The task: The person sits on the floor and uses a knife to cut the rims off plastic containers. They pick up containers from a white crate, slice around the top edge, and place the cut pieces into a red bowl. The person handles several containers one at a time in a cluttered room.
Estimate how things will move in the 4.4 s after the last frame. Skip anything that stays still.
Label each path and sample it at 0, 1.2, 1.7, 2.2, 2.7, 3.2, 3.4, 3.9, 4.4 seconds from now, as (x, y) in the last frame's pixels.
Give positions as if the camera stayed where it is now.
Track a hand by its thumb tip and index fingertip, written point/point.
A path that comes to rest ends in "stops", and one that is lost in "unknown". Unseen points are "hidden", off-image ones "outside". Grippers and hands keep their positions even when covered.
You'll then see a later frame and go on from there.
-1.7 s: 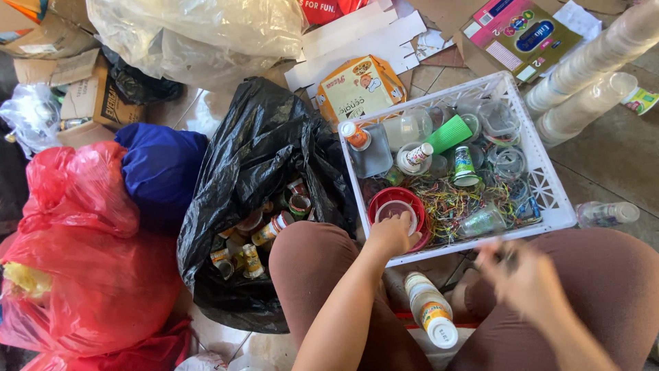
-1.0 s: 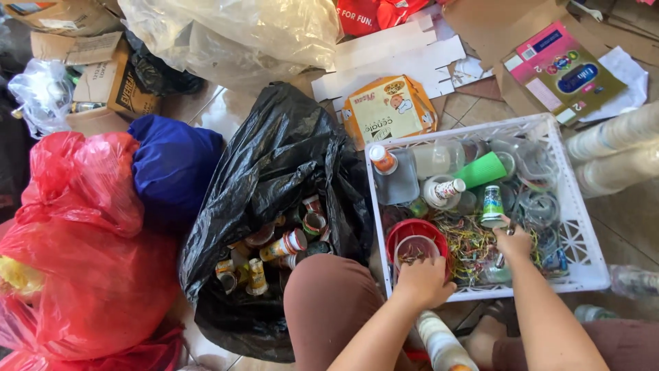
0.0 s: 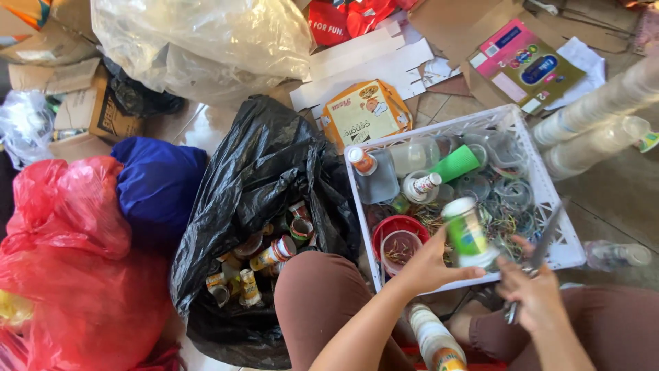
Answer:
metal knife: (535, 260) (520, 285) (508, 291) (466, 283) (468, 284) (460, 285) (458, 289) (455, 309) (462, 312)
green-labelled plastic cup: (470, 239) (476, 258) (464, 276) (438, 269) (440, 269) (437, 263) (434, 264) (416, 254) (427, 258)
green-labelled plastic cup: (464, 224) (428, 238) (490, 291) stops
left hand: (477, 274)/(457, 228) (436, 248)/(389, 225) (463, 297)/(441, 254) (420, 277)/(432, 260) (423, 273)/(430, 261) (417, 270)/(427, 259) (416, 267)/(425, 257) (403, 261)/(408, 250) (417, 267)/(419, 250)
right hand: (504, 261)/(512, 237) (487, 282)/(509, 259) (504, 305)/(485, 256) (474, 282)/(462, 302) (473, 281)/(463, 305) (465, 281)/(456, 305) (462, 283)/(453, 308) (454, 291)/(447, 312) (460, 289)/(453, 311)

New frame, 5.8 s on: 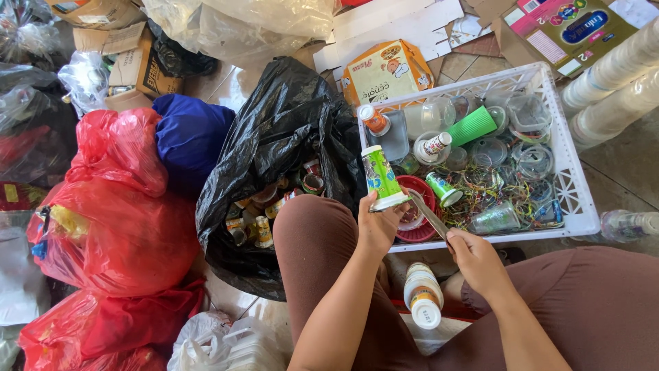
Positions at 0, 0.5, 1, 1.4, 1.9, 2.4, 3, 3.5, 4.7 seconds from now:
metal knife: (440, 226) (440, 226) (441, 223) (451, 224) (456, 232) (446, 234) (437, 223) (444, 221) (470, 248)
green-labelled plastic cup: (382, 177) (393, 182) (400, 184) (423, 194) (429, 196) (406, 186) (382, 176) (398, 181) (432, 189)
left hand: (370, 188)/(391, 182) (384, 193)/(394, 181) (392, 195)/(400, 177) (414, 208)/(420, 187) (421, 208)/(424, 189) (402, 196)/(405, 181) (380, 187)/(383, 178) (400, 193)/(398, 183) (440, 219)/(409, 183)
right hand: (450, 237)/(451, 259) (452, 237)/(442, 250) (451, 234)/(448, 256) (459, 226)/(449, 247) (462, 223)/(451, 246) (451, 225)/(442, 250) (442, 231)/(442, 249) (451, 229)/(446, 247) (473, 217)/(460, 244)

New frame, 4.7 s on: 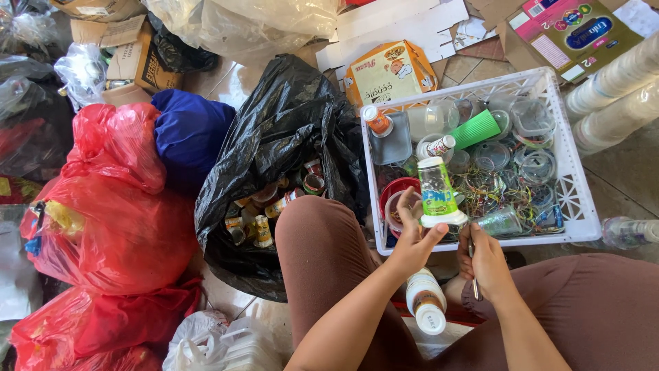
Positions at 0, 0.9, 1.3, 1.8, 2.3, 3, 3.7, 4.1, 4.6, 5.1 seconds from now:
metal knife: (472, 253) (440, 223) (437, 222) (443, 221) (446, 218) (439, 221) (443, 236) (448, 245) (439, 219) (444, 220)
green-labelled plastic cup: (438, 192) (386, 181) (379, 179) (388, 196) (403, 203) (391, 196) (403, 206) (412, 211) (407, 205) (408, 206)
left hand: (446, 223)/(413, 185) (409, 210)/(370, 186) (388, 205)/(368, 185) (407, 221)/(383, 190) (422, 230)/(394, 192) (408, 217)/(378, 190) (425, 228)/(385, 196) (427, 234)/(391, 199) (419, 226)/(388, 193) (426, 223)/(392, 192)
right hand: (476, 222)/(462, 248) (449, 239)/(440, 238) (448, 232)/(437, 238) (452, 232)/(438, 238) (453, 230)/(442, 245) (446, 231)/(437, 249) (446, 234)/(437, 254) (453, 234)/(448, 257) (448, 230)/(446, 251) (450, 230)/(448, 249)

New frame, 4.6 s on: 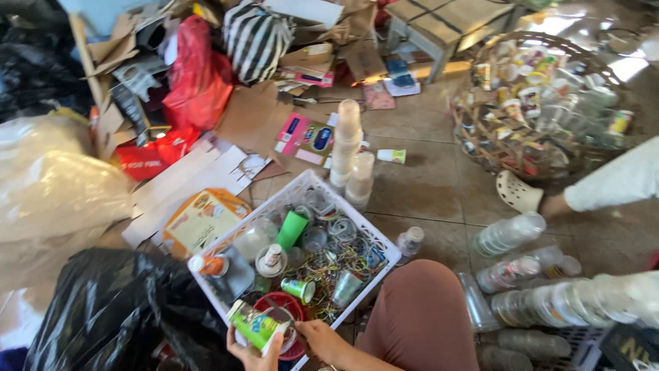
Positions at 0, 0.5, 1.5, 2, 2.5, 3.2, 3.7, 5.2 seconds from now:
metal knife: (287, 319) (291, 318) hidden hidden (276, 338) (319, 356) (319, 360) (309, 339)
green-labelled plastic cup: (256, 326) (257, 326) hidden hidden (242, 346) (267, 332) (262, 334) (264, 324)

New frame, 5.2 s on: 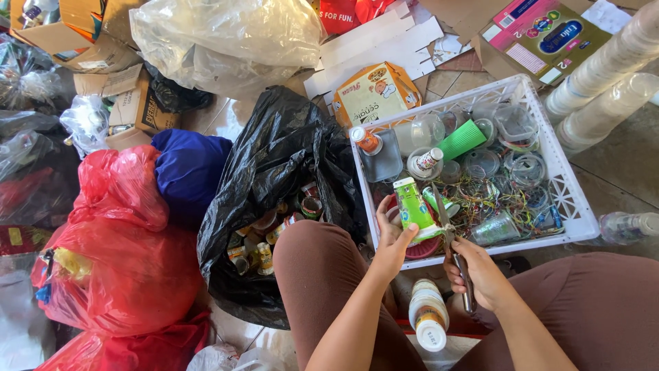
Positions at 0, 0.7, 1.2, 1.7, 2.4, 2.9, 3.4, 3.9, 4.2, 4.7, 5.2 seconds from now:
metal knife: (452, 245) (455, 267) (450, 266) (445, 254) (435, 248) (436, 249) (439, 245) (450, 241) (444, 243) (440, 244) (455, 266)
green-labelled plastic cup: (415, 209) (421, 218) (408, 211) (400, 206) (396, 203) (402, 203) (406, 204) (420, 212) (413, 209) (404, 206) (406, 212)
left hand: (413, 228)/(391, 197) (421, 236)/(401, 201) (412, 227)/(385, 198) (401, 224)/(374, 196) (385, 217)/(373, 196) (387, 213)/(373, 197) (400, 217)/(375, 198) (421, 229)/(391, 203) (416, 225)/(382, 201) (401, 223)/(377, 201) (417, 230)/(392, 200)
right hand: (455, 244)/(449, 253) (452, 243)/(448, 260) (445, 247)/(443, 261) (446, 247)/(441, 258) (442, 254)/(435, 262) (442, 254)/(437, 262) (443, 248)/(438, 258) (452, 241)/(447, 254) (447, 244)/(442, 257) (441, 247)/(439, 257) (451, 245)/(447, 259)

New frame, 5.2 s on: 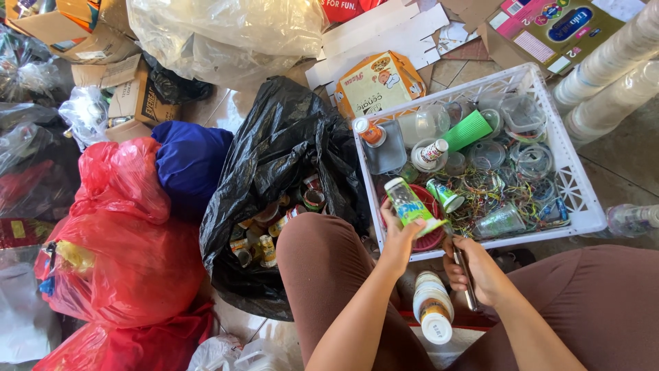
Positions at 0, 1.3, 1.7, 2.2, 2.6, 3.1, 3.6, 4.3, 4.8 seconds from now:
metal knife: (460, 262) (458, 252) (459, 248) (448, 240) (476, 230) (487, 215) (489, 243) (440, 230) (441, 226)
green-labelled plastic cup: (411, 207) (406, 202) (423, 207) (405, 201) (402, 201) (438, 230) (447, 218) (369, 199) (373, 199)
left hand: (421, 225)/(396, 194) (407, 210)/(382, 191) (428, 215)/(403, 192) (412, 209)/(382, 191) (406, 200)/(379, 194) (429, 218)/(435, 225) (421, 213)/(437, 217) (376, 207)/(368, 194) (384, 207)/(359, 196)
right hand: (456, 240)/(452, 255) (450, 235)/(448, 249) (453, 233)/(452, 248) (445, 241)/(444, 253) (472, 225)/(468, 235) (458, 237)/(481, 225) (466, 225)/(489, 221) (448, 244)/(445, 220) (454, 239)/(447, 217)

